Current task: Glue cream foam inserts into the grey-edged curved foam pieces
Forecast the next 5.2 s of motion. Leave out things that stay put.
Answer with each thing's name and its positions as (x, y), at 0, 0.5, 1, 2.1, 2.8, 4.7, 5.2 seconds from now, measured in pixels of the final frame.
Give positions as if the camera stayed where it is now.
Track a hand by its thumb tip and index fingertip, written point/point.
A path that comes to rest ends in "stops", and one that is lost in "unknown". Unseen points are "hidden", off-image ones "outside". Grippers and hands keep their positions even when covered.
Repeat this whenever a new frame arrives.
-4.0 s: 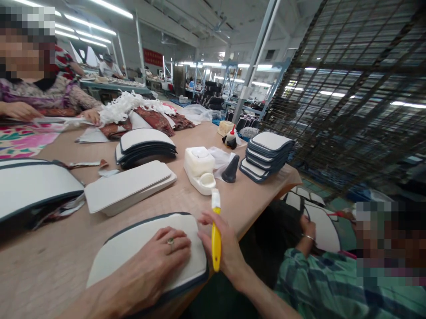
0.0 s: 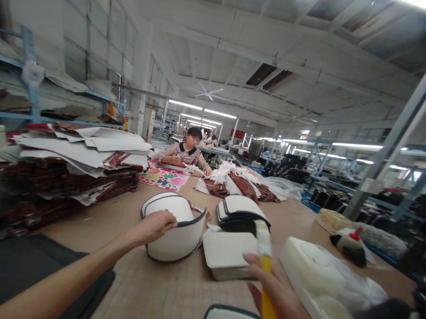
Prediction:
yellow-handled glue brush: (266, 270) (194, 236) (206, 212) outside outside (238, 221) (274, 229)
grey-edged curved foam piece: (175, 240) (168, 241) (181, 213) outside stops
left hand: (176, 225)/(170, 234) (178, 227)/(173, 227) (168, 186)/(170, 187) (234, 275)/(239, 262) (230, 260)/(245, 259) (223, 286)/(240, 270) (220, 271)/(238, 269)
right hand: (256, 279)/(244, 271) (190, 239)/(183, 237) (200, 214)/(192, 214) (390, 286)/(371, 274) (366, 310)/outside (236, 220)/(236, 225) (269, 227)/(270, 233)

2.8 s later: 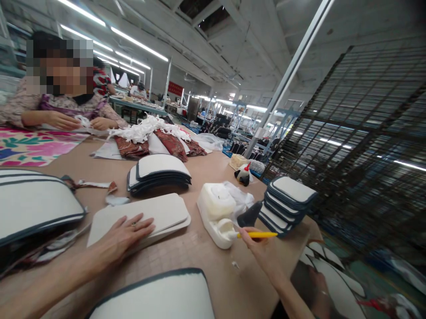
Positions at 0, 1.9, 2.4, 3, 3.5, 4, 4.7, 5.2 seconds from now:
yellow-handled glue brush: (254, 235) (142, 193) (186, 188) (125, 214) (188, 206) (202, 198) (194, 188) (125, 298)
left hand: (131, 242)/(155, 229) (122, 274)/(146, 245) (114, 262)/(143, 246) unknown
right hand: (241, 229)/(240, 234) (138, 193)/(140, 197) (182, 187)/(183, 192) (108, 220)/(113, 227) (181, 208)/(182, 213) (193, 200)/(194, 205) (181, 191)/(182, 193) (100, 310)/(104, 316)

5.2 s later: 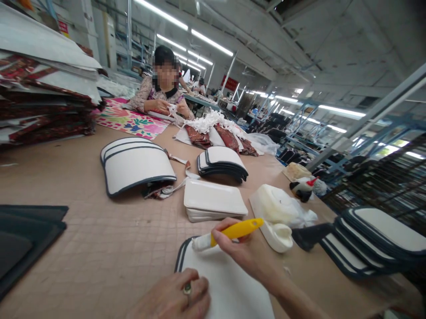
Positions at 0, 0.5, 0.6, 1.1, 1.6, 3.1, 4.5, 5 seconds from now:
yellow-handled glue brush: (228, 234) (294, 256) (310, 268) (229, 298) outside (251, 206) (358, 295) (355, 297)
cream foam insert: (214, 197) (214, 197) (214, 197) (214, 197) (214, 197) (215, 196) (269, 298) (264, 302)
right hand: (215, 233)/(215, 238) (277, 252)/(277, 256) (291, 260)/(291, 265) (214, 306)/(210, 316) outside (244, 204)/(237, 201) (330, 295)/(323, 260) unknown

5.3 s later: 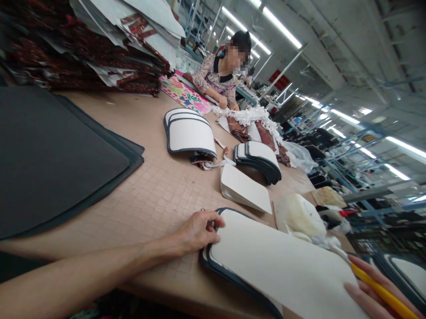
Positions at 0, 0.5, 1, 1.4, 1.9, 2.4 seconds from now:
yellow-handled glue brush: (373, 299) (369, 298) (343, 293) (329, 286) (313, 282) outside
cream foam insert: (286, 268) (276, 267) (265, 256) (262, 253) (260, 254) (295, 269)
left hand: (217, 240)/(224, 230) (219, 239)/(225, 232) (227, 233)/(221, 221) (228, 229)/(221, 218) unknown

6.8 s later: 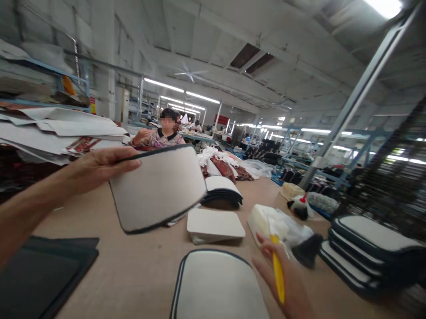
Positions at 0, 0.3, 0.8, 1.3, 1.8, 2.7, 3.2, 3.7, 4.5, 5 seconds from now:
yellow-handled glue brush: (278, 266) (302, 265) (282, 277) (212, 198) (244, 201) (228, 235) (268, 255) (212, 282) (324, 312) (275, 234)
grey-edged curved foam piece: (196, 245) (227, 271) (227, 290) stops
right hand: (256, 260)/(258, 253) (273, 258)/(281, 251) (271, 265)/(267, 247) (206, 197)/(207, 201) (236, 202)/(238, 206) (217, 235)/(218, 241) (258, 251)/(261, 259) (198, 286)/(198, 296) (311, 304)/(312, 311) (262, 219)/(253, 215)

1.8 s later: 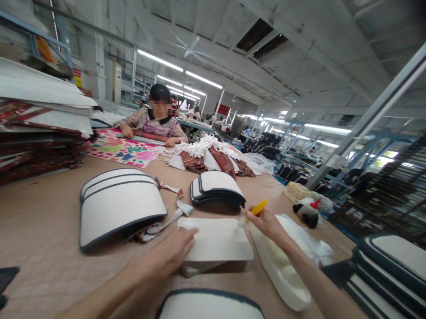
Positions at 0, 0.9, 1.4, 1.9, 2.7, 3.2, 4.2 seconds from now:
yellow-handled glue brush: (254, 212) (237, 300) outside outside outside (324, 298) hidden
cream foam insert: (216, 239) (216, 239) (216, 239) (216, 239) (216, 239) (220, 241) outside
left hand: (193, 241)/(199, 238) outside outside outside outside/(210, 315) (189, 271)/(205, 235) outside/(193, 270)
right hand: (243, 213)/(244, 219) (216, 300)/(217, 307) (283, 314)/outside outside outside (300, 266)/(276, 248) unknown

